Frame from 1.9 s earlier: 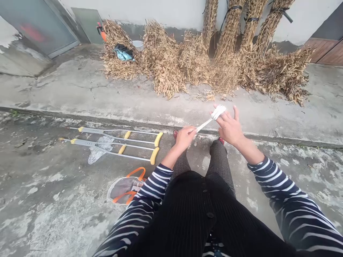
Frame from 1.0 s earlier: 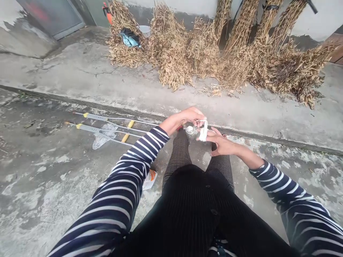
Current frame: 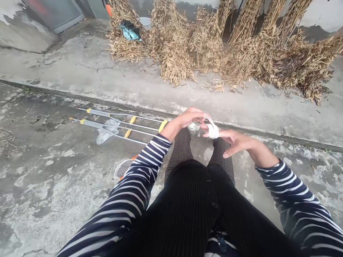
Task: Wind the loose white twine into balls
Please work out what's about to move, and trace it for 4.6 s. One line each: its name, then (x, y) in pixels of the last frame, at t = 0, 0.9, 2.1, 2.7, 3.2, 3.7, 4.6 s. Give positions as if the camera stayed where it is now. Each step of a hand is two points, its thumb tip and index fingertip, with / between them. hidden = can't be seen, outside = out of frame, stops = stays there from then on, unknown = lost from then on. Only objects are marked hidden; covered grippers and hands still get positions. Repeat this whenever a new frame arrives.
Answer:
white twine bundle: (213, 131) (239, 120) (224, 143) (224, 137) (231, 117) (230, 113) (207, 134)
left hand: (209, 116)/(205, 122) (204, 118)/(204, 120) (196, 126)/(199, 123) (214, 130)/(213, 131) (202, 141)/(201, 146) (198, 137)/(198, 137) (207, 123)/(204, 123)
right hand: (222, 159)/(202, 139) (245, 154)/(222, 126) (236, 167)/(213, 146) (233, 156)/(216, 141) (227, 138)/(221, 115) (223, 136)/(218, 114) (213, 158)/(198, 140)

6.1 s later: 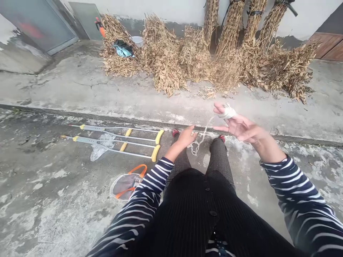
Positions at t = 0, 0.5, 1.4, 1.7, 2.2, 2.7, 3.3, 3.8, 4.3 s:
white twine bundle: (228, 113) (221, 115) (208, 137) (213, 132) (210, 137) (215, 132) (214, 132) (216, 122) (215, 125)
left hand: (198, 134)/(198, 126) (211, 128)/(210, 131) (204, 121)/(201, 126) (197, 128)/(200, 125) (200, 125)/(203, 127) (203, 129)/(201, 133) (208, 130)/(210, 130) (207, 137)/(207, 140) (202, 138)/(203, 141)
right hand: (235, 139)/(218, 110) (227, 141)/(211, 113) (214, 156)/(202, 144) (222, 150)/(206, 134) (222, 156)/(205, 140) (228, 157)/(210, 139) (223, 153)/(208, 135) (218, 146)/(205, 129) (210, 148)/(205, 130)

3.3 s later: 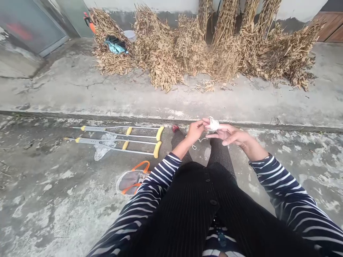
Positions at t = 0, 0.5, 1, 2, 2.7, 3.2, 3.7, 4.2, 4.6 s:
white twine bundle: (213, 125) (215, 115) (214, 117) (219, 128) (215, 125) (213, 129) (213, 124) (210, 128) (212, 125)
left hand: (208, 123)/(210, 123) (207, 131)/(207, 134) (202, 132)/(203, 134) (211, 133)/(219, 123) (210, 128)/(212, 122) (208, 133)/(209, 128) (209, 128)/(208, 132) (208, 130)/(207, 135) (205, 129)/(205, 133)
right hand: (223, 145)/(207, 128) (218, 139)/(203, 122) (210, 140)/(204, 123) (221, 137)/(215, 141) (222, 128)/(218, 127) (217, 128)/(216, 124) (216, 123)/(215, 121) (212, 127)/(210, 128) (215, 129)/(217, 125)

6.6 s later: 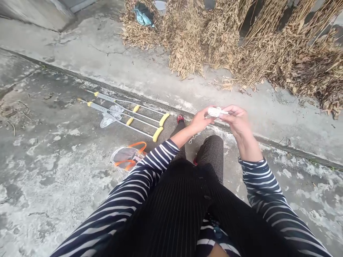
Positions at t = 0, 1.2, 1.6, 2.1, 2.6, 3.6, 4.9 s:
white twine bundle: (214, 112) (211, 124) (212, 126) (208, 140) (218, 116) (215, 128) (226, 104)
left hand: (215, 118)/(217, 110) (206, 138)/(204, 143) (207, 129)/(205, 134) (203, 130)/(202, 133) (207, 129)/(208, 133) (200, 129)/(205, 128) (202, 136)/(204, 139)
right hand: (218, 114)/(224, 112) (211, 126)/(216, 126) (213, 129)/(217, 128) (211, 143)/(213, 138) (218, 123)/(221, 113) (215, 134)/(215, 126) (225, 109)/(225, 103)

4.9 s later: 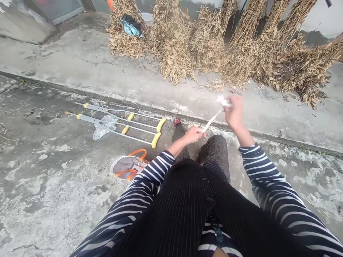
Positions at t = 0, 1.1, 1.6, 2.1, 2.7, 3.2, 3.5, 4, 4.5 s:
white twine bundle: (223, 102) (209, 134) (211, 118) (204, 136) (237, 97) (245, 76) (221, 105) (219, 108) (205, 129)
left hand: (203, 135)/(205, 137) (204, 129)/(205, 131) (206, 138)/(205, 141) (201, 125)/(201, 128) (204, 127)/(202, 131) (201, 125)/(202, 129) (199, 129)/(201, 122) (209, 128)/(210, 133) (202, 122)/(202, 127)
right hand: (223, 107)/(222, 101) (211, 137)/(208, 132) (212, 123)/(214, 119) (207, 141)/(206, 135) (234, 107)/(234, 99) (241, 83)/(248, 74) (219, 110)/(224, 105) (219, 113)/(222, 108) (212, 132)/(207, 130)

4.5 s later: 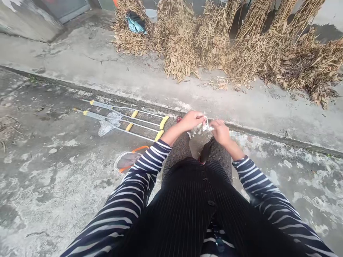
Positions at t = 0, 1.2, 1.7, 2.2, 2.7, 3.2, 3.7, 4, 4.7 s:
white twine bundle: (207, 127) (212, 126) (226, 109) (243, 90) (267, 67) (224, 100) (226, 98) (207, 129) (208, 130)
left hand: (205, 120)/(205, 125) (207, 122)/(205, 127) (207, 117)/(207, 107) (215, 129)/(214, 131) (199, 117)/(201, 111) (220, 114)/(221, 116) (211, 130)/(210, 134) (206, 112)/(205, 118) (206, 125)/(207, 129)
right hand: (214, 130)/(210, 128) (212, 133)/(211, 126) (223, 115)/(229, 109) (238, 95)/(247, 91) (261, 73)/(265, 67) (224, 107)/(229, 100) (231, 103)/(229, 99) (217, 130)/(211, 129) (214, 132)/(208, 129)

